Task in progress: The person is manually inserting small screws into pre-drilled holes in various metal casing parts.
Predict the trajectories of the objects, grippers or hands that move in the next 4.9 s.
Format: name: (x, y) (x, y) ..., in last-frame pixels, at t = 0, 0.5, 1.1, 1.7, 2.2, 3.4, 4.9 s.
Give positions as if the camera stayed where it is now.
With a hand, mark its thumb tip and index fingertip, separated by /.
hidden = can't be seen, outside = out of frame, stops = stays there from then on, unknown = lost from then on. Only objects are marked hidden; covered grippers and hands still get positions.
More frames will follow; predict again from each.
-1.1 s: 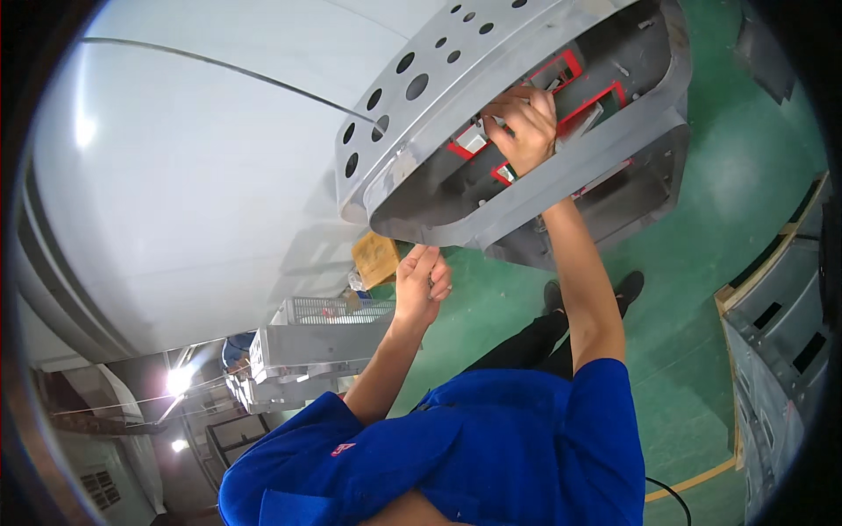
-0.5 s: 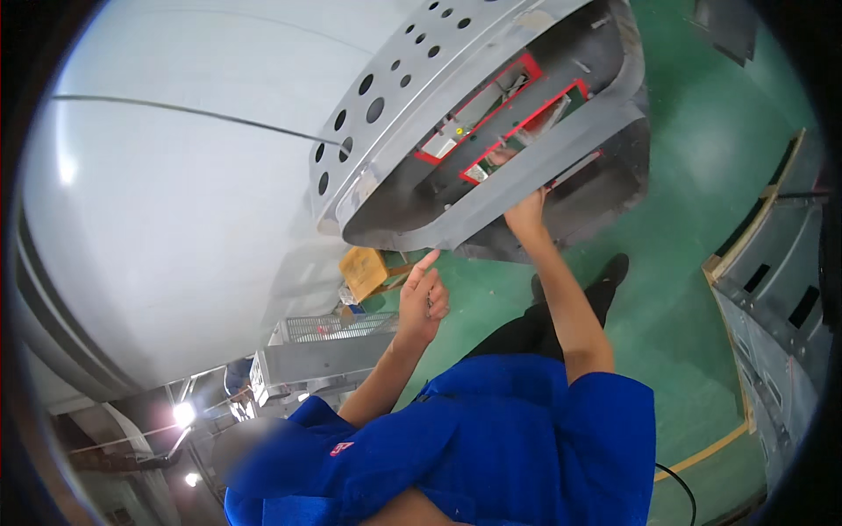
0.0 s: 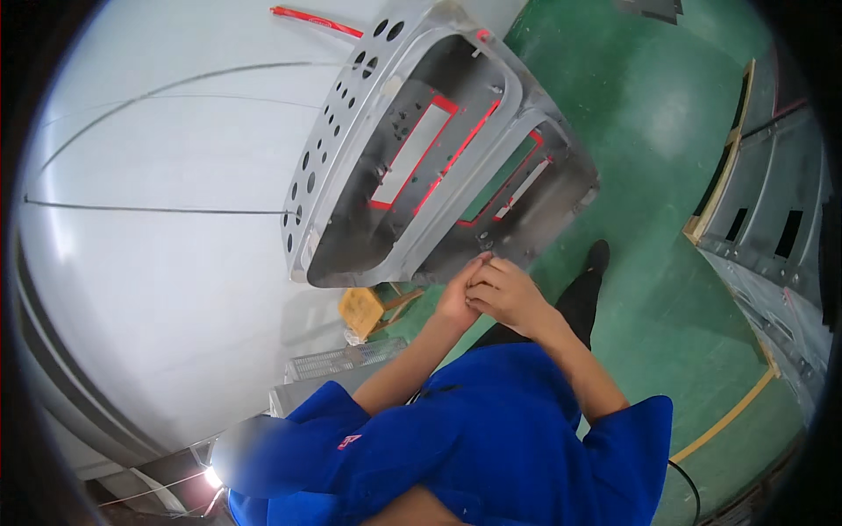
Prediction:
handful of small metal screws: hidden (512, 242) (500, 229) (530, 234) (560, 234) (554, 256) hidden
small metal screw: hidden (540, 211) (555, 126) hidden hidden hidden hidden
left hand: (477, 262)/(487, 257) (518, 213)/(531, 210) (495, 205)/(510, 199) (528, 207)/(545, 214) (572, 210)/(577, 226) (564, 225)/(576, 230) (499, 373)/(506, 377)
right hand: (475, 305)/(476, 298) (550, 219)/(553, 207) (560, 130)/(563, 127) (556, 157)/(554, 151) (577, 212)/(577, 207) (573, 144)/(576, 145) (498, 416)/(500, 414)

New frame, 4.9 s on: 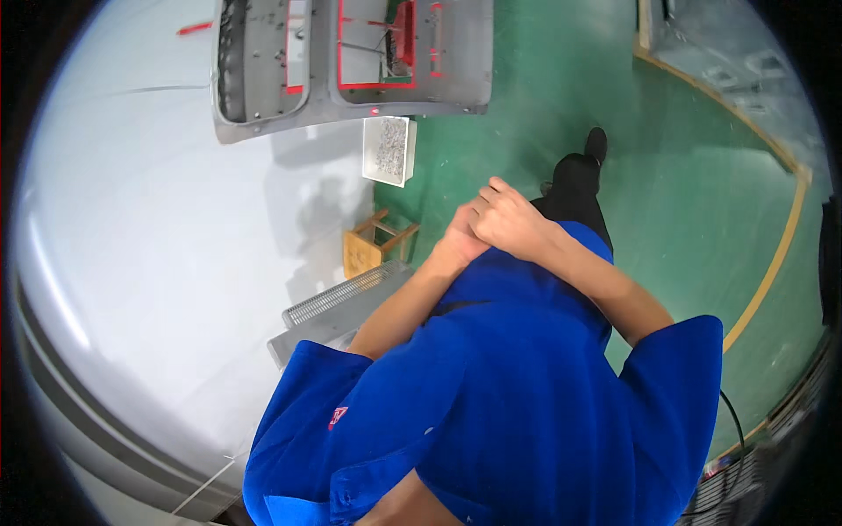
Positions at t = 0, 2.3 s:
left hand: (478, 198)/(486, 197) (552, 82)/(552, 106)
right hand: (488, 224)/(489, 220) (556, 89)/(552, 85)

